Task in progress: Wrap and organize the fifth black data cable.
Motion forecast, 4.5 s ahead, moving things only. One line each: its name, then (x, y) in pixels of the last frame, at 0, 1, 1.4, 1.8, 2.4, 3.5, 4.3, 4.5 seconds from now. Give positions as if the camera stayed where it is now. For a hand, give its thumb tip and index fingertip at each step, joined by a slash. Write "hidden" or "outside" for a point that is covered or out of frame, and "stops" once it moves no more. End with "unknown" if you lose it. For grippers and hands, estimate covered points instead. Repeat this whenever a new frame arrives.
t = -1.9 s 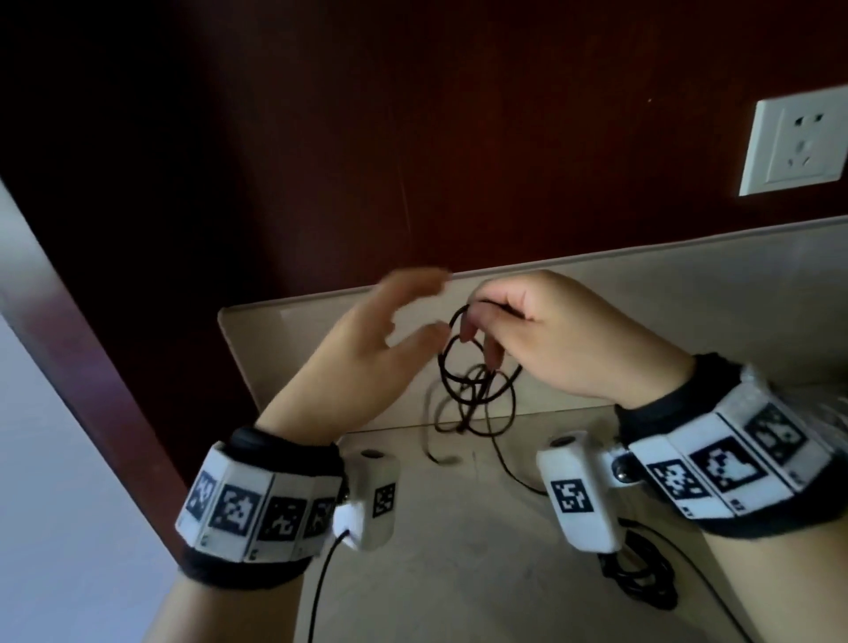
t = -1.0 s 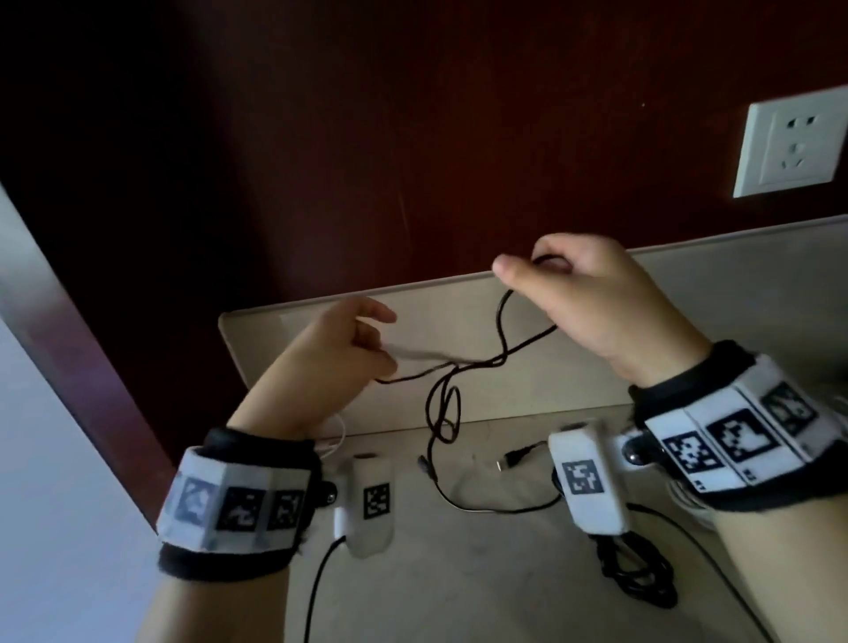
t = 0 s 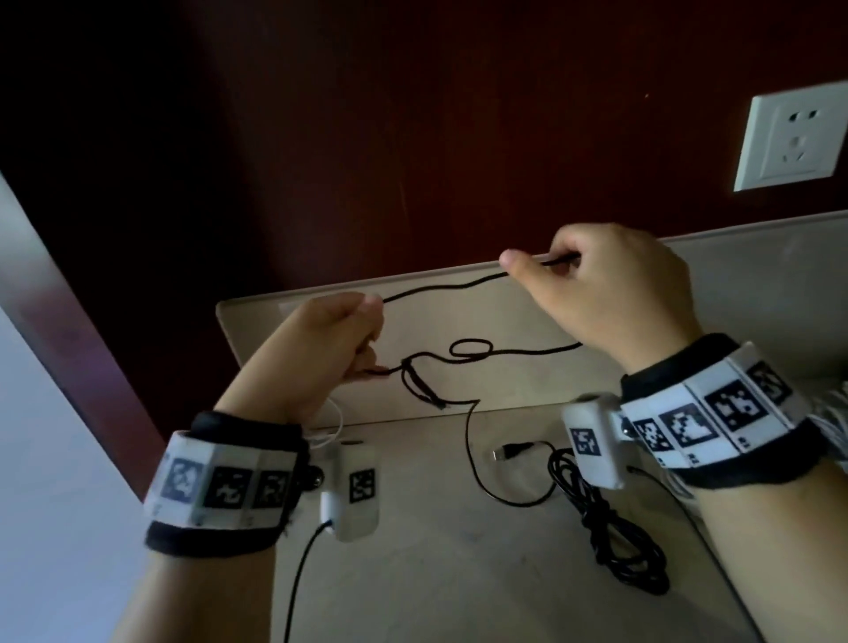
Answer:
black USB data cable: (457, 355) (462, 336) (481, 310) (463, 304) (491, 351) (498, 379) (476, 403) (449, 424)
left hand: (378, 292)/(373, 337) (435, 271)/(376, 251) (387, 269)/(421, 283) (340, 313)/(345, 296) (444, 334)/(446, 320) (500, 414)/(474, 413) (409, 275)/(425, 301) (401, 248)/(422, 284)
right hand: (507, 252)/(553, 282) (482, 272)/(479, 313) (531, 230)/(502, 260) (531, 241)/(517, 281) (519, 256)/(504, 289) (602, 209)/(571, 207) (504, 269)/(519, 204) (436, 300)/(414, 300)

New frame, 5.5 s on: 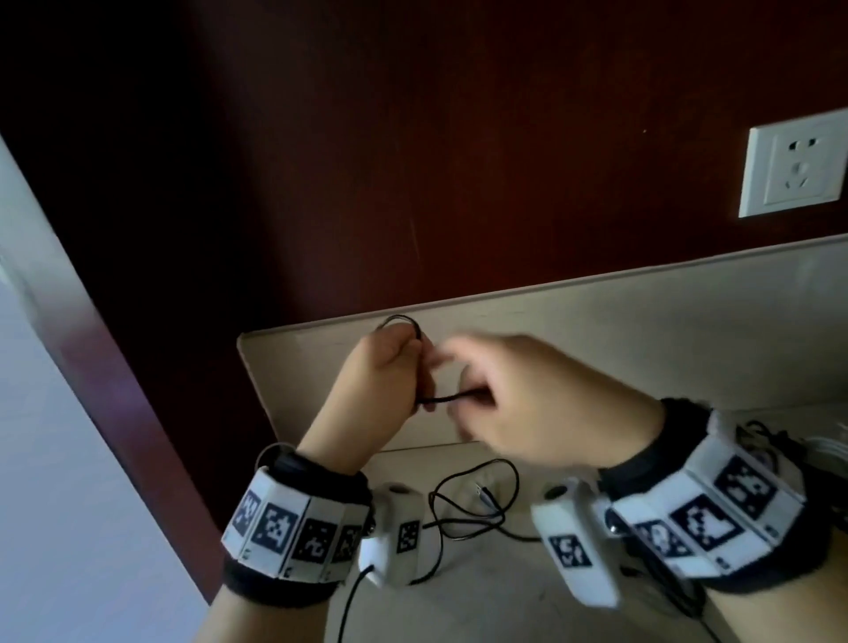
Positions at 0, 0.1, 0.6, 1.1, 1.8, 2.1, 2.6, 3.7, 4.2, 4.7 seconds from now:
black USB data cable: (444, 399) (453, 382) (474, 412) (465, 326) (424, 357) (431, 316) (455, 336) (398, 333) (439, 336) (428, 371)
left hand: (407, 344)/(427, 367) (417, 356)/(431, 380) (419, 339)/(398, 372) (369, 313)/(348, 357) (373, 303)/(354, 351) (370, 306)/(360, 350) (343, 311)/(335, 350) (352, 308)/(329, 330) (332, 298)/(323, 327) (389, 293)/(407, 341)
right hand: (446, 396)/(424, 382) (460, 362)/(469, 365) (479, 311)/(477, 280) (535, 292)/(553, 350) (477, 309)/(487, 339) (506, 284)/(536, 262) (550, 345)/(517, 354) (498, 312)/(493, 345) (508, 305)/(473, 290) (458, 385)/(475, 411)

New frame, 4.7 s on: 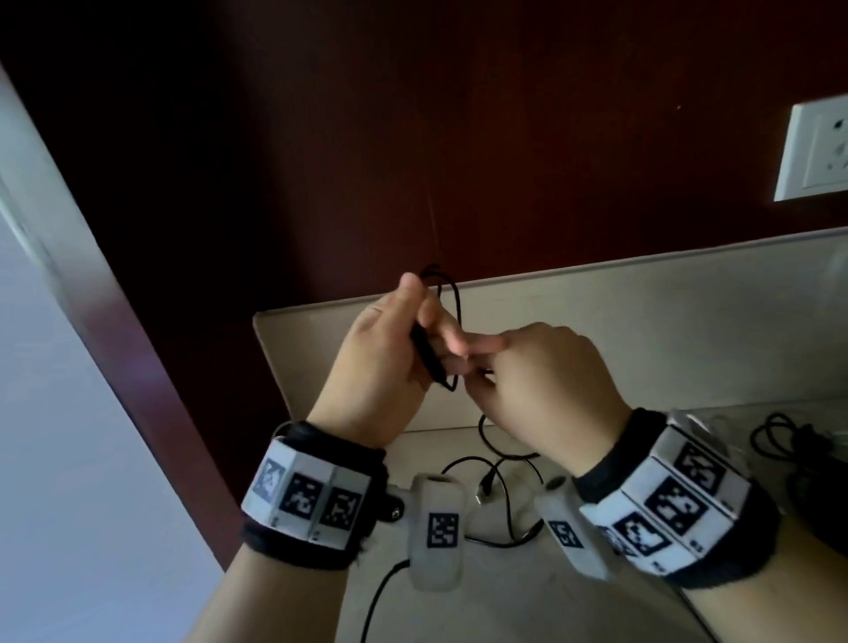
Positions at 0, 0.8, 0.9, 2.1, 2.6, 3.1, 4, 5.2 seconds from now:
black USB data cable: (444, 351) (440, 367) (430, 398) (446, 359) (457, 338) (459, 346) (462, 375) (451, 373)
left hand: (406, 272)/(424, 320) (371, 284)/(406, 334) (400, 294)/(436, 344) (412, 298)/(402, 338) (427, 283)/(419, 333) (432, 285)/(434, 336) (432, 293)/(424, 358) (446, 298)/(452, 348)
right hand: (474, 367)/(489, 393) (482, 362)/(457, 362) (479, 366)/(458, 389) (477, 383)/(472, 400) (480, 339)/(459, 352) (456, 304)/(463, 342) (471, 321)/(480, 357) (458, 405)/(475, 420)

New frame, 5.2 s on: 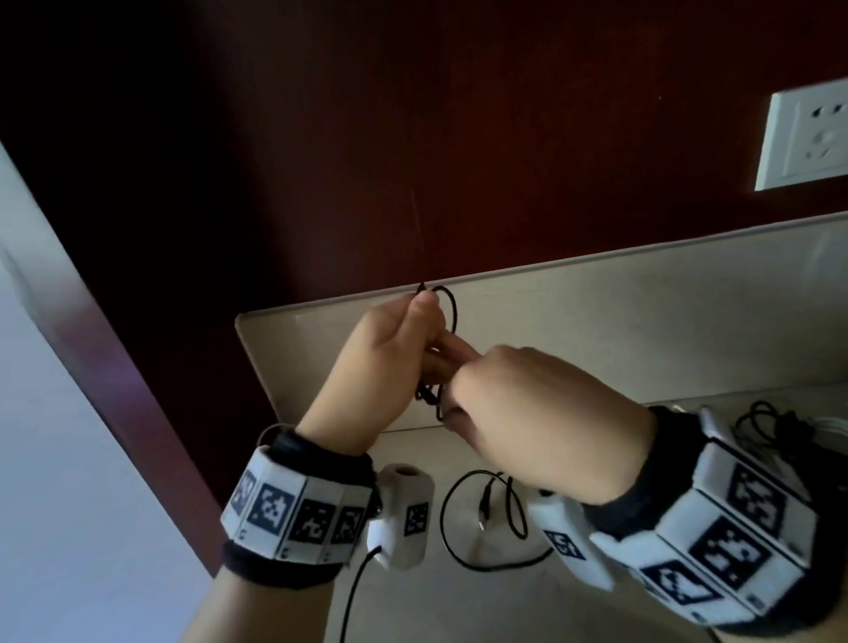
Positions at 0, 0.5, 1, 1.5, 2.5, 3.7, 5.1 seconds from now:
black USB data cable: (436, 371) (460, 367) (462, 379) (441, 368) (432, 340) (392, 354) (434, 357)
left hand: (429, 295)/(436, 346) (453, 310)/(442, 355) (459, 374)/(452, 364) (437, 371)/(494, 278) (433, 350)/(465, 276) (407, 341)/(408, 294) (450, 389)/(472, 316)
right hand: (444, 403)/(461, 418) (448, 359)/(454, 313) (463, 353)/(480, 369) (449, 320)/(440, 311) (449, 320)/(463, 294) (424, 391)/(410, 411) (457, 322)/(463, 371)

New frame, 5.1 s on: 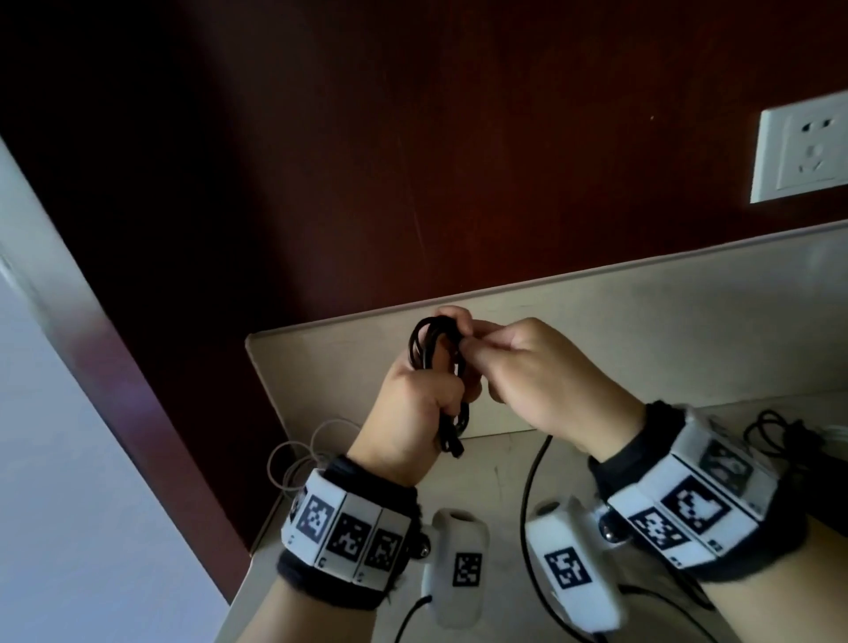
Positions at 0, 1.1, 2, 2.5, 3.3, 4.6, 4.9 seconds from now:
black USB data cable: (441, 375) (434, 379) (446, 378) (448, 369) (520, 389) (488, 406) (526, 420)
left hand: (457, 407)/(477, 334) (441, 299)/(461, 331) (458, 358)/(490, 324) (449, 307)/(457, 309) (494, 399)/(519, 325) (469, 402)/(478, 410) (492, 431)/(508, 457)
right hand: (462, 340)/(469, 388) (420, 398)/(445, 376) (454, 327)/(473, 337) (417, 406)/(409, 310) (505, 405)/(513, 412) (456, 391)/(462, 391) (489, 358)/(503, 364)

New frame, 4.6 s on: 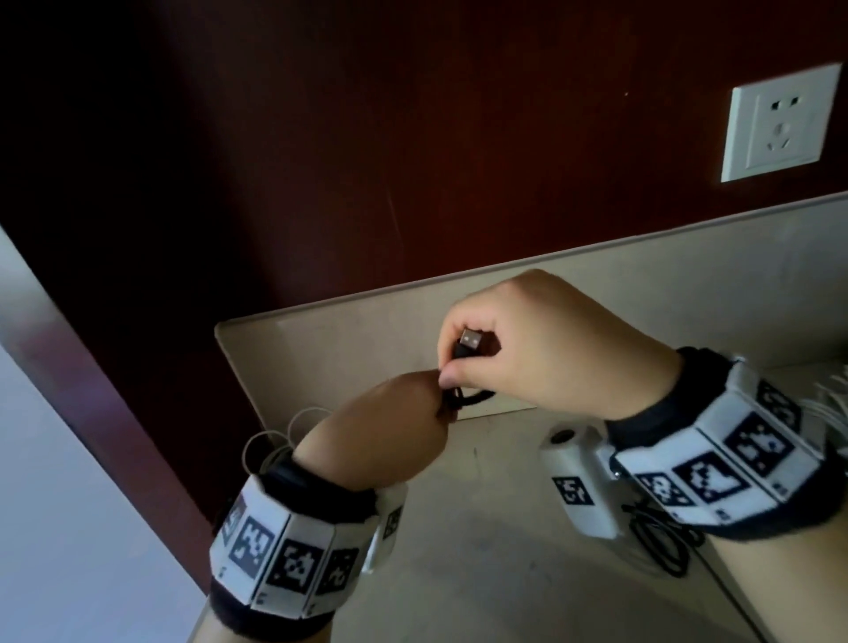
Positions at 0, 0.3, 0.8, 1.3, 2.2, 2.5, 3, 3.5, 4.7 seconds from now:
black USB data cable: (464, 388) (500, 401) (411, 283) (410, 279) (351, 296) (373, 300) (421, 299) (478, 340) (417, 287)
left hand: (445, 385)/(455, 393) (467, 413)/(484, 438) (422, 296)/(434, 297) (420, 294)/(441, 292) (358, 282)/(385, 272) (372, 271)/(383, 272) (436, 297)/(461, 292) (475, 344)/(438, 250) (400, 305)/(421, 303)
right hand: (430, 374)/(436, 374) (462, 339)/(477, 345) (439, 302)/(449, 297) (453, 293)/(446, 304) (470, 308)/(446, 318) (431, 414)/(448, 438) (415, 315)/(402, 303) (484, 360)/(498, 375) (466, 331)/(437, 350)

